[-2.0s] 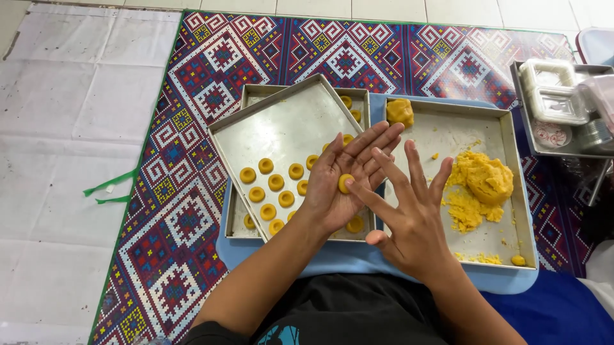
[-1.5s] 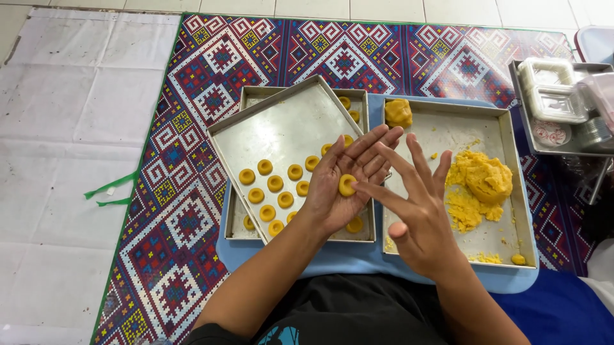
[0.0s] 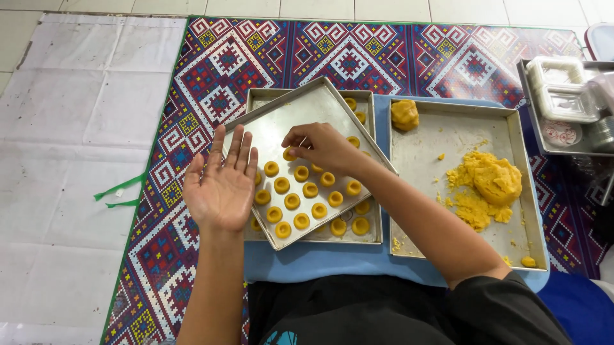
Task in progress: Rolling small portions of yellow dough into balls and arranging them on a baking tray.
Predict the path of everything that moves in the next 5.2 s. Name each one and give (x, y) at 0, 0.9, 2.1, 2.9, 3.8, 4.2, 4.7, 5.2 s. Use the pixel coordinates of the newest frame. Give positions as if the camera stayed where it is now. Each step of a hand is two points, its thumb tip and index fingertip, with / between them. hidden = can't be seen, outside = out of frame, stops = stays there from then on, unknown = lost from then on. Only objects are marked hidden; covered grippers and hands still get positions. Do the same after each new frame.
fist-sized yellow dough lump: (405, 115) (401, 115) (411, 176) stops
small yellow dough piece: hidden hidden hidden (443, 176) (455, 147) (442, 140) (348, 198) hidden
left hand: (199, 158)/(220, 129) (211, 159)/(230, 129) (233, 166)/(250, 136) (251, 164)/(268, 137) (277, 163)/(295, 139) (288, 166)/(308, 141) (333, 157)/(362, 149) (362, 155)/(407, 154)
right hand: (289, 152)/(285, 146) (403, 113)/(406, 87) (410, 186)/(409, 166) (427, 176)/(423, 161) (451, 150)/(449, 140) (442, 143)/(439, 135) (354, 172)/(343, 134) (297, 259)/(276, 187)

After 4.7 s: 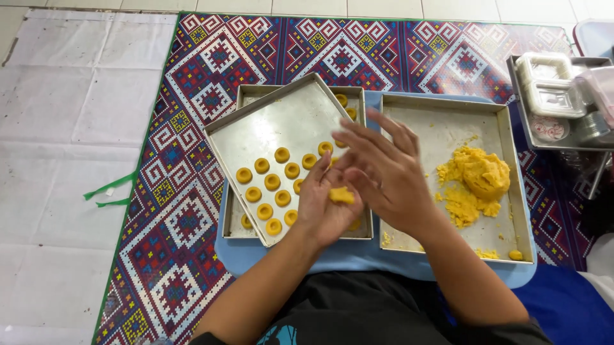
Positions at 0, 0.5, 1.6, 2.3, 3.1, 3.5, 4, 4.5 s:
left hand: (326, 155)/(355, 146) (354, 152)/(400, 151) (335, 139)/(376, 135) (340, 153)/(379, 145) (351, 159)/(381, 137) (349, 154)/(397, 153) (349, 153)/(396, 155) (291, 153)/(341, 118)
right hand: (345, 170)/(334, 132) (289, 258)/(267, 186) (298, 264)/(292, 195) (336, 212)/(311, 145) (314, 218)/(304, 133) (311, 235)/(296, 150) (292, 301)/(260, 222) (312, 239)/(291, 156)

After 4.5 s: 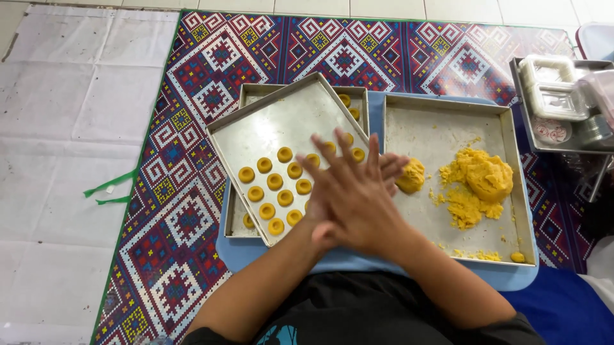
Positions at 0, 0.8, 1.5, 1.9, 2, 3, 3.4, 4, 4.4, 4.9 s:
small yellow dough piece: hidden (341, 192) (342, 199) (343, 201) (345, 201) (324, 199) (299, 169) (304, 150) stops
left hand: (295, 155)/(346, 120) (339, 148)/(379, 135) (347, 150)/(387, 140) (345, 149)/(389, 142) (346, 149)/(391, 144) (314, 150)/(356, 139) (261, 143)/(293, 123) (211, 170)/(230, 137) (212, 171)/(231, 135) (255, 165)/(276, 133)
right hand: (316, 243)/(296, 158) (382, 234)/(351, 186) (358, 249)/(339, 198) (371, 251)/(339, 204) (413, 234)/(348, 202) (331, 197)/(319, 186) (301, 173)/(294, 157) (303, 144)/(302, 143) (394, 131)/(381, 117) (409, 176)/(403, 172)

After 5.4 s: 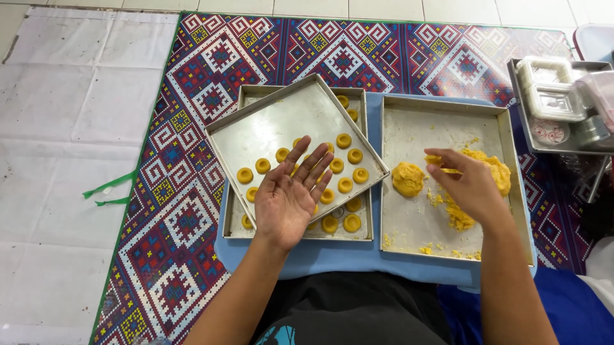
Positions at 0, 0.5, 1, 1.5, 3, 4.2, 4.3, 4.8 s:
small yellow dough piece: (434, 159) (431, 160) (351, 199) hidden hidden hidden hidden hidden
left hand: (286, 164)/(308, 140) (293, 166)/(316, 141) (338, 151)/(371, 148) (348, 152)/(393, 151) (330, 148)/(363, 133) (323, 151)/(368, 145) (334, 161)/(371, 161) (362, 167)/(410, 173)
right hand: (429, 168)/(425, 153) (431, 162)/(428, 149) (359, 184)/(345, 127) (293, 270)/(269, 209) (339, 196)/(328, 194) (291, 260)/(281, 204) (326, 194)/(319, 144) (280, 290)/(256, 206)

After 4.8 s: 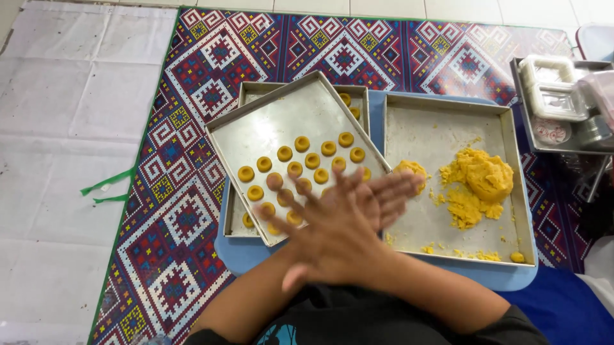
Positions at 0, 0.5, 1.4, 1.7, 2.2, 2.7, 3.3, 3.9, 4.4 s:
left hand: (363, 169)/(412, 175) (335, 154)/(380, 149) (323, 231)/(392, 171) (341, 184)/(403, 156) (357, 157)/(405, 161) (347, 151)/(398, 133) (347, 153)/(399, 157) (300, 213)/(337, 145) (342, 146)/(387, 142)
right hand: (280, 292)/(256, 208) (304, 260)/(299, 190) (314, 272)/(282, 175) (317, 215)/(310, 137) (289, 298)/(262, 214) (303, 259)/(309, 183) (307, 260)/(282, 167) (308, 247)/(294, 169) (430, 193)/(394, 132)

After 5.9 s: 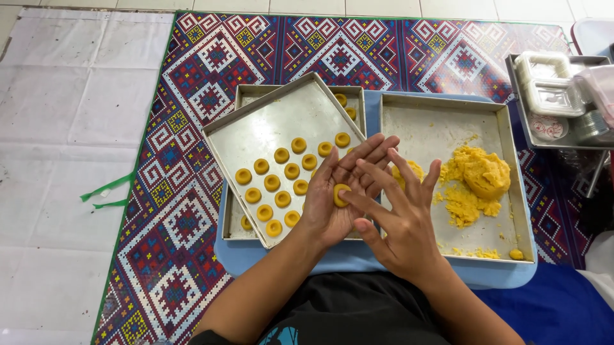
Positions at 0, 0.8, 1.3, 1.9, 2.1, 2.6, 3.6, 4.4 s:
small yellow dough piece: (342, 196) (343, 194) (343, 196) (332, 203) (336, 150) (314, 140) stops
left hand: (337, 146)/(383, 138) (336, 145)/(380, 137) (334, 149)/(381, 140) (318, 153)/(358, 143) (272, 159)/(290, 133) (239, 164)/(252, 136) (260, 163)/(272, 138) (279, 164)/(294, 143)
right hand: (358, 220)/(337, 196) (370, 225)/(339, 196) (385, 190)/(372, 166) (337, 200)/(328, 187) (332, 155)/(332, 145) (312, 135)/(312, 133) (403, 187)/(395, 164) (431, 165)/(425, 152)

